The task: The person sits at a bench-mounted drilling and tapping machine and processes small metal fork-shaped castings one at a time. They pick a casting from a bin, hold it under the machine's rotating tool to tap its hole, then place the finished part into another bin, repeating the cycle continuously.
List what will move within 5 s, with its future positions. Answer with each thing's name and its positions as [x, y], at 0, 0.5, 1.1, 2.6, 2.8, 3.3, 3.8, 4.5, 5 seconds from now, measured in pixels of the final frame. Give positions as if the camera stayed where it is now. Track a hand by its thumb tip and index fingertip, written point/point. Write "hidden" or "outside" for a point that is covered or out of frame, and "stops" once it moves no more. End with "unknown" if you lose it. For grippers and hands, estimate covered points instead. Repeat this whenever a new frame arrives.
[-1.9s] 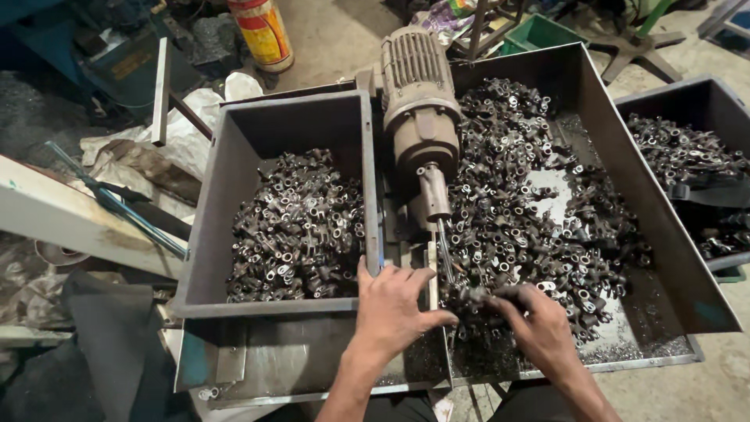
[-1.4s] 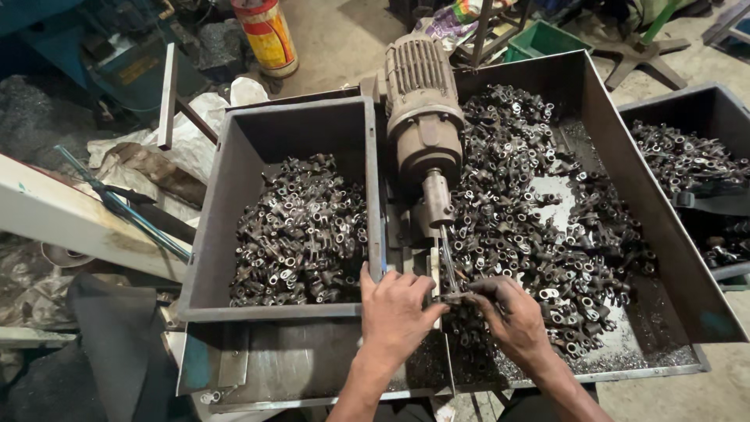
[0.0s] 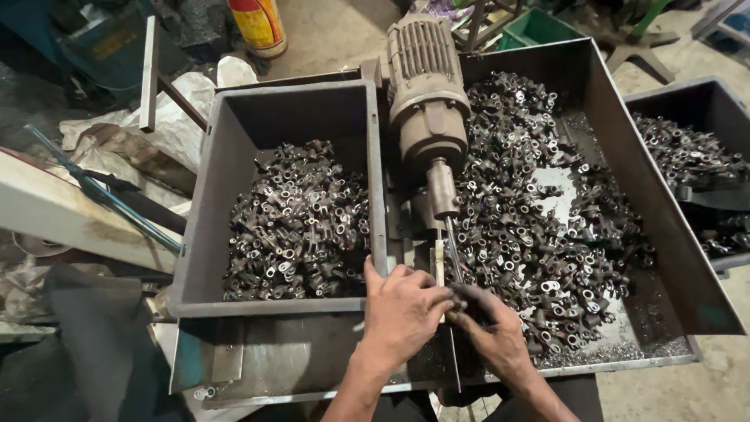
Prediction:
small dark metal fork casting: [455, 305] [464, 296] [462, 286] [442, 271] [446, 291] [417, 254] hidden hidden hidden
left hand: [451, 304]/[447, 293] [452, 308]/[445, 295] [437, 293]/[437, 274] [435, 288]/[432, 267] [436, 303]/[433, 289] [402, 275]/[404, 265] [397, 268]/[400, 256] [376, 277]/[378, 262] unknown
right hand: [456, 313]/[459, 290] [485, 293]/[476, 284] [483, 290]/[479, 279] [457, 266]/[452, 269] [462, 282]/[454, 286] [531, 322]/[533, 314] [541, 360]/[547, 336] [529, 398]/[506, 369] unknown

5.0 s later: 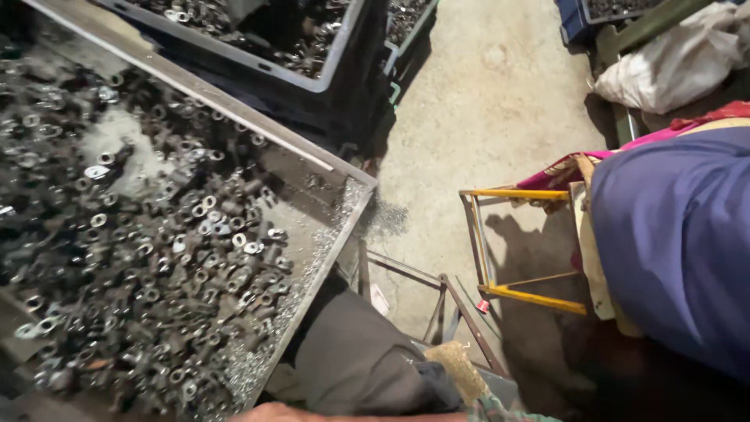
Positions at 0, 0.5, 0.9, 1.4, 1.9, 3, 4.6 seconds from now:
small dark metal fork casting: hidden hidden [227, 410] [149, 365] [102, 392] [92, 356] hidden

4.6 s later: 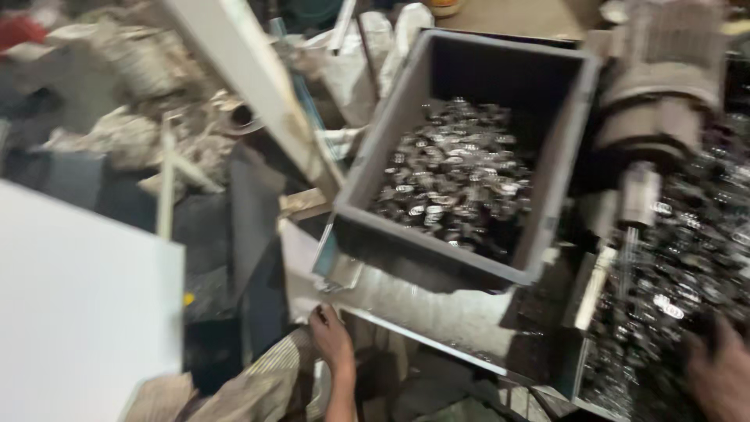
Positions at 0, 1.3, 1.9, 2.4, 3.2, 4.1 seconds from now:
small dark metal fork casting: hidden hidden hidden [597, 332] [602, 310] [595, 279]
left hand: [335, 304]/[329, 304] [398, 295]/[370, 278] [492, 364]/[495, 340] [580, 330]/[586, 317] [587, 308]/[593, 296] [582, 281]/[588, 272]
right hand: [681, 337]/[715, 313] [607, 335]/[618, 306] [637, 328]/[637, 322] [608, 349]/[599, 330] [623, 313]/[604, 314] [612, 262]/[589, 296]

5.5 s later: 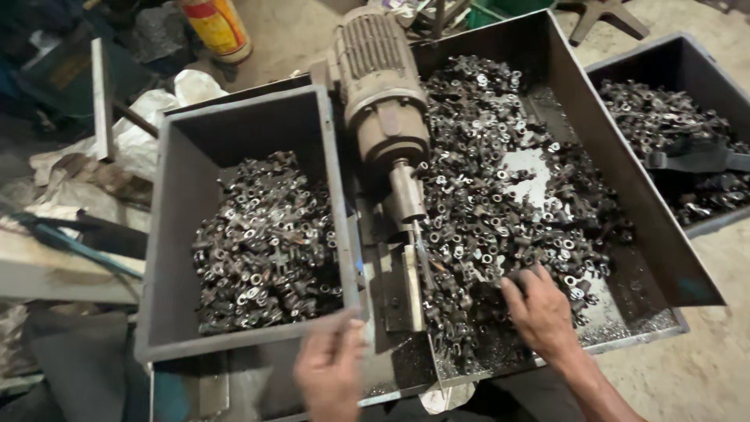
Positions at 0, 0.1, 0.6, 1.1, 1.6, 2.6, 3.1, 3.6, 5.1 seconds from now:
small dark metal fork casting: hidden [486, 295] [437, 289] [431, 281] [425, 272] [423, 273] [425, 312] [290, 324] hidden
left hand: [353, 324]/[350, 309] [397, 328]/[389, 308] [424, 306]/[421, 292] [420, 294]/[416, 284] [416, 285]/[416, 274] [413, 277]/[409, 268] [404, 308]/[400, 300] [277, 318]/[293, 309] [410, 273]/[410, 263]
right hand: [504, 283]/[509, 281] [502, 288]/[499, 292] [455, 275]/[443, 290] [444, 268]/[446, 288] [433, 260]/[433, 292] [428, 250]/[411, 270] [434, 282]/[424, 318] [552, 310]/[558, 293] [425, 241]/[413, 270]

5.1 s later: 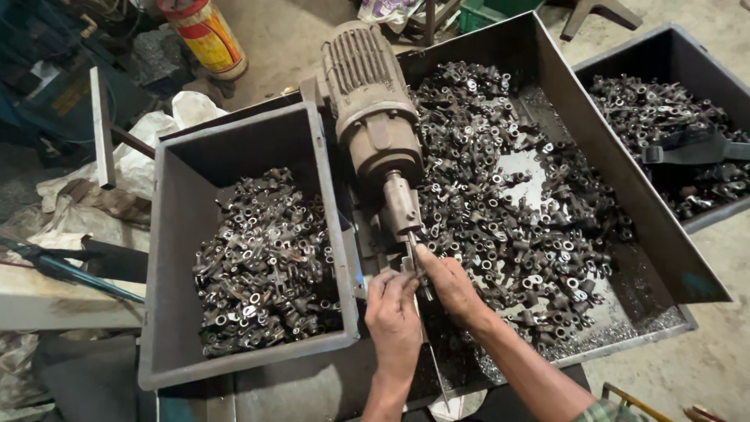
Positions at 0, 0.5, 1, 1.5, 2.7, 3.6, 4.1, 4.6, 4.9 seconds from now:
small dark metal fork casting: [421, 277] [420, 312] [300, 332] hidden hidden hidden hidden hidden hidden
small dark metal fork casting: hidden hidden hidden [505, 292] [423, 280] [425, 279] [431, 329] [284, 339] hidden
left hand: [410, 284]/[409, 274] [404, 312]/[399, 306] [291, 336]/[305, 322] [413, 339]/[406, 322] [415, 291]/[408, 277] [412, 283]/[410, 273] [410, 327]/[407, 320] [268, 338]/[284, 327] [410, 337]/[402, 316]
right hand: [423, 250]/[413, 280] [428, 281]/[423, 316] [507, 309]/[518, 295] [510, 298]/[512, 284] [433, 271]/[438, 291] [427, 248]/[408, 271] [447, 299]/[445, 332] [502, 306]/[515, 295] [487, 292]/[484, 300]

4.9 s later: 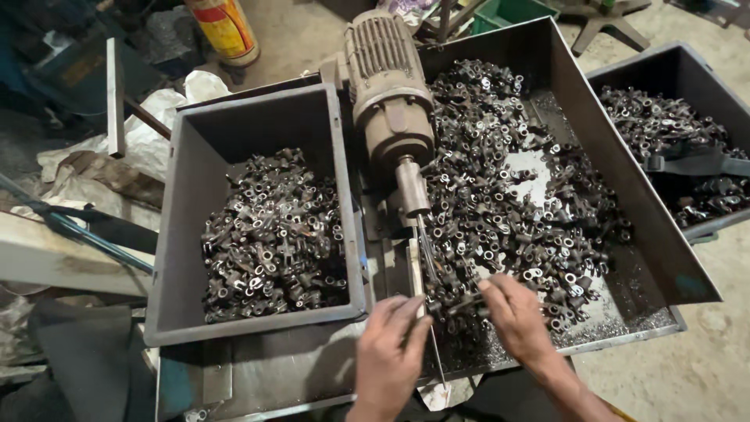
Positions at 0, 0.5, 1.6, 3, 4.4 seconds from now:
small dark metal fork casting: [465, 304] [440, 282] [429, 263] [309, 298] hidden
left hand: [411, 314]/[404, 295] [425, 291]/[424, 279] [416, 275]/[418, 261] [290, 300]/[309, 291] [416, 294]/[416, 274]
right hand: [486, 282]/[482, 290] [456, 265]/[452, 281] [435, 242]/[421, 270] [520, 320]/[517, 304] [444, 280]/[440, 270]

